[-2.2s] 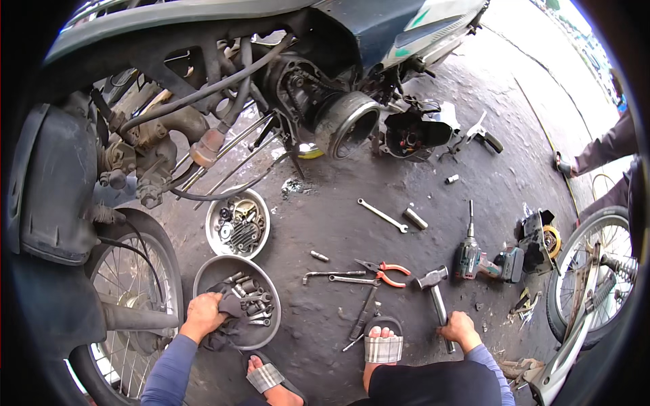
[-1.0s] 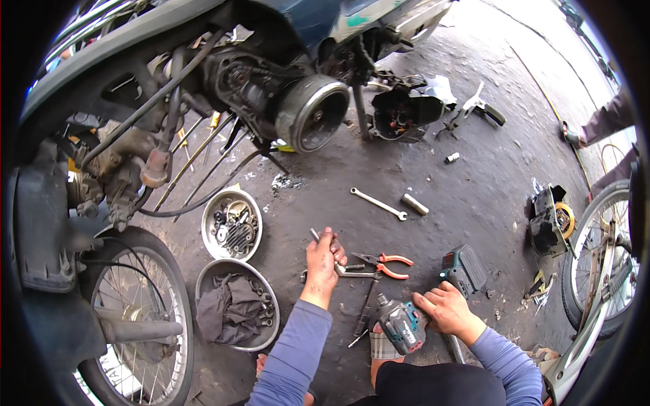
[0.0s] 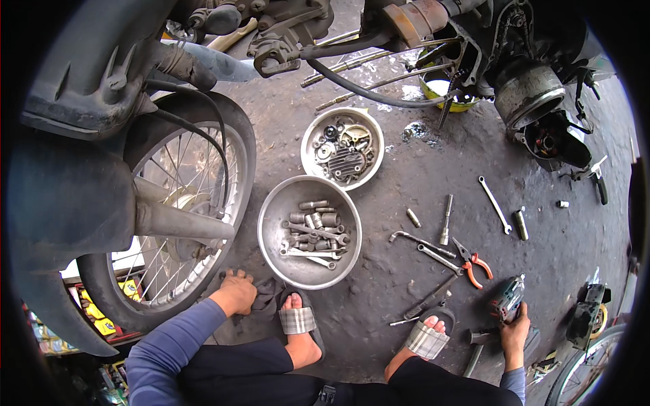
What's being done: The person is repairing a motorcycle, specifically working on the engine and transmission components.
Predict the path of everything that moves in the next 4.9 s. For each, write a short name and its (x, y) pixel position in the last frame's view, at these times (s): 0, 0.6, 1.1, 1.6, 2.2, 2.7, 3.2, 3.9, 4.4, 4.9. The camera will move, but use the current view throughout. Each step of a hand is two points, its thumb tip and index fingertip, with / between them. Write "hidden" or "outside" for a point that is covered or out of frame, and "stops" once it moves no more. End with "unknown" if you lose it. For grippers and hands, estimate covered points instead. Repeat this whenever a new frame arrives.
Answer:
teal cordless impact wrench: (511, 301) (510, 300) (508, 301) (507, 302) (507, 301) (507, 320) (526, 317) (526, 313) (521, 311) (507, 330)
dark grey rag: (262, 295) (249, 289) stops
short steel socket: hidden hidden hidden hidden hidden hidden hidden hidden (312, 243) (371, 246)
shiny steel socket: hidden hidden hidden hidden (301, 212) (347, 217) hidden hidden hidden hidden
bunch of steel spanners: (313, 255) (293, 193) (302, 205) (312, 207) stops
left hand: (249, 301)/(251, 289) (290, 211)/(294, 186) (296, 215)/(297, 200) (307, 230)/(313, 218) (296, 213)/(307, 212) (340, 228)/(355, 221) (313, 246)/(303, 203) (295, 229)/(299, 212) (307, 249)/(311, 238) (365, 255)/(368, 243)
right hand: (503, 319)/(518, 301) (502, 317)/(517, 301) (501, 320)/(513, 305) (500, 321)/(514, 305) (503, 319)/(517, 301) (492, 326)/(496, 312) (507, 327)/(517, 315) (510, 326)/(515, 316) (504, 324)/(508, 312) (488, 332)/(495, 310)

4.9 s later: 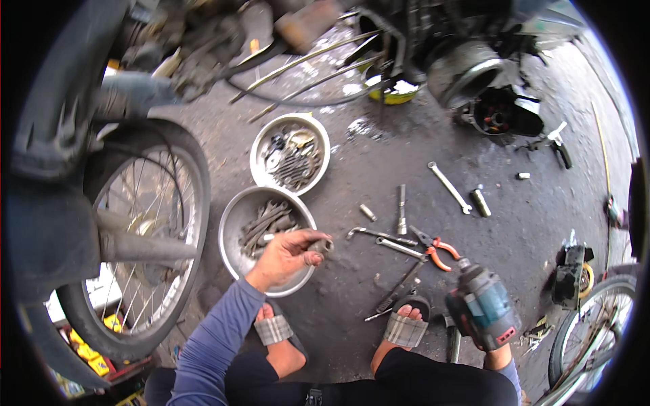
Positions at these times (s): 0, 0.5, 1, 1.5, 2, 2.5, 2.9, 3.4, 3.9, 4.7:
teal cordless impact wrench: (483, 308) (475, 221) (477, 159) (468, 159) (478, 160) (475, 161) (472, 175) (460, 226) (479, 275) (518, 281)
short steel socket: (322, 247) (438, 152) (415, 96) (408, 96) (423, 100) (416, 100) (418, 106) (444, 235) stops
left hand: (321, 256)/(324, 244) (467, 143)/(472, 153) (406, 75)/(434, 88) (426, 51)/(448, 67) (431, 55)/(447, 68) (431, 53)/(444, 65) (425, 52)/(440, 63) (455, 159)/(462, 153) (426, 132)/(430, 130) (438, 190)/(435, 183)
right hand: (464, 312)/(466, 290) (452, 242)/(459, 219) (451, 176)/(457, 155) (440, 176)/(444, 153) (455, 162)/(452, 155) (450, 169)/(449, 156) (445, 186)/(453, 162) (472, 231)/(481, 203) (482, 247)/(490, 223) (453, 91)/(463, 77)

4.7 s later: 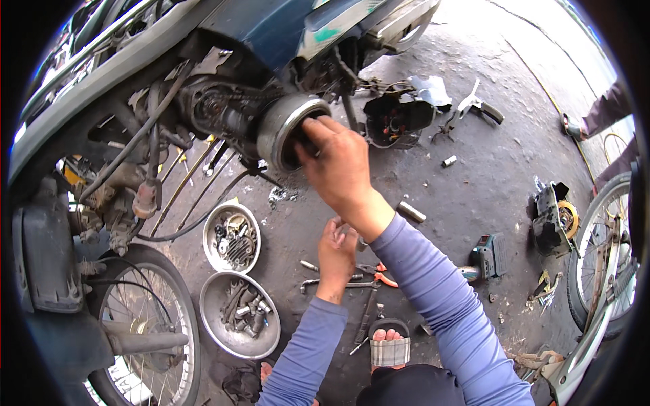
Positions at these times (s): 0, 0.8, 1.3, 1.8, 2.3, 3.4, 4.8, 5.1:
left hand: (351, 225)/(349, 219) (371, 325)/(368, 317) (372, 326)/(369, 319) (370, 324)/(368, 316) (330, 246)/(341, 215) (330, 234)/(353, 205) (463, 359)/(484, 339) (471, 357)/(486, 340)
right hand: (303, 145)/(305, 128) (312, 137)/(314, 117) (312, 138)/(315, 117) (309, 156)/(308, 132) (420, 248)/(426, 239) outside outside (516, 403)/(516, 402)

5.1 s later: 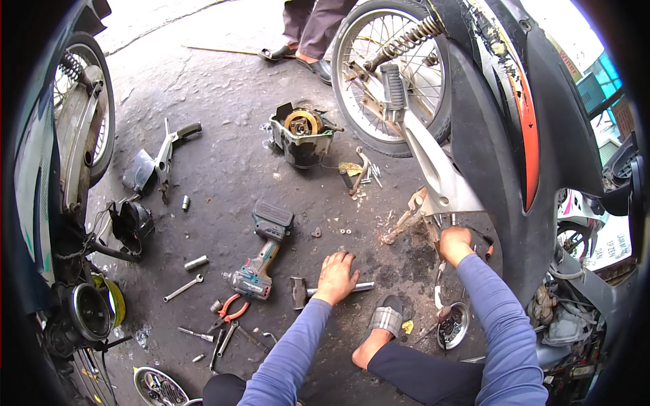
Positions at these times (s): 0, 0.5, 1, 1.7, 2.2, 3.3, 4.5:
teal cordless impact wrench: (257, 262) (257, 262) (257, 262) (254, 277) (239, 315) (232, 333) (238, 317)
short steel socket: (216, 306) (216, 306) (216, 306) (216, 306) (216, 306) (195, 330) (184, 338)
cylindrical steel flywheel puller: hidden (255, 289) (174, 330) (199, 328) hidden (199, 344) (163, 342)
left hand: (358, 277)/(353, 256) (245, 270)/(248, 254) (179, 324)/(147, 315) (184, 316)/(181, 314) (217, 306)/(205, 298) (205, 328)/(192, 322) (145, 330)/(145, 324)
right hand: (448, 244)/(449, 242) (274, 273)/(284, 288) (191, 329)/(182, 327) (277, 266)/(256, 257) (266, 308)/(245, 290) (264, 337)/(241, 317) (256, 295)/(240, 293)

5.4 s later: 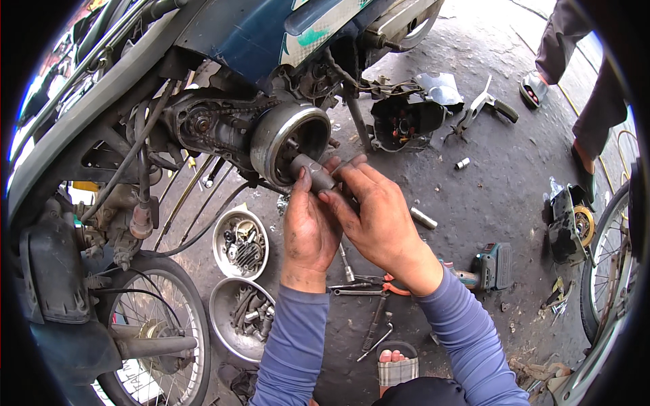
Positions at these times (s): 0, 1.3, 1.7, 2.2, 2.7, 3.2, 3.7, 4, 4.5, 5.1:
cylindrical steel flywheel puller: (315, 174) (315, 145) (309, 150) (312, 152) (312, 150) (316, 152) (315, 148) (316, 145) stops
left hand: (298, 168)/(338, 157) (295, 155)/(332, 141) (292, 158)/(329, 134) (294, 158)/(324, 135) (293, 156)/(322, 139) (292, 150)/(322, 141) (300, 165)/(322, 145) (296, 162)/(323, 137) (294, 168)/(314, 147) (252, 171)/(304, 143)
right hand: (332, 198)/(339, 168) (329, 162)/(332, 152) (320, 164)/(327, 154) (326, 171)/(333, 151) (326, 165)/(334, 161) (325, 176)/(328, 143) (323, 156)/(335, 129) (323, 149)/(330, 139) (313, 147)/(330, 133) (305, 151)/(337, 151)

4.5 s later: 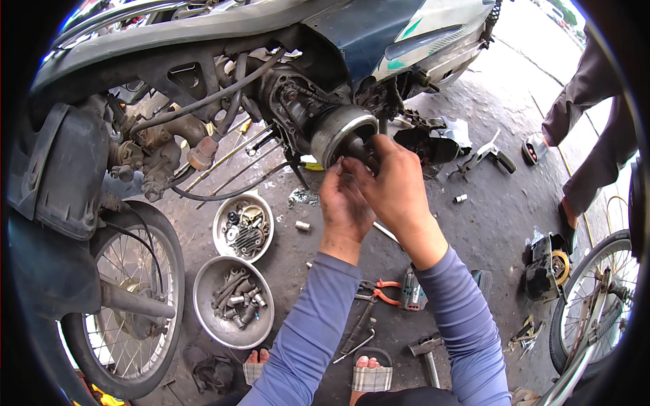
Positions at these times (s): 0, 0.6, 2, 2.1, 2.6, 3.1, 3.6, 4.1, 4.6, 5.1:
teal cordless impact wrench: (414, 290) (414, 290) (414, 290) (414, 290) (414, 290) (414, 290) (424, 286) (420, 277) (441, 245) (433, 240)
short steel socket: (303, 225) (303, 225) (312, 221) (320, 205) (335, 181) (333, 182) (361, 232) (392, 241) (403, 193) (391, 186)
cylindrical steel flywheel puller: (357, 150) (359, 150) (369, 161) (360, 151) (356, 144) (358, 142) (370, 157) (370, 157) (374, 165) (371, 167)
left hand: (335, 160)/(357, 148) (300, 152)/(344, 144) (308, 210)/(322, 206) (308, 184)/(331, 188) (308, 147)/(341, 157) (316, 156)/(345, 161) (363, 221)/(366, 231) (396, 220)/(398, 236) (358, 127)/(371, 134) (365, 126)/(365, 150)
right hand: (362, 146)/(373, 141) (355, 148)/(374, 156) (358, 146)/(362, 169) (354, 147)/(374, 154) (355, 154)/(369, 157) (362, 153)/(383, 157) (435, 304)/(436, 276) (400, 295)/(402, 278) (411, 259)/(416, 241) (403, 252)/(406, 238)

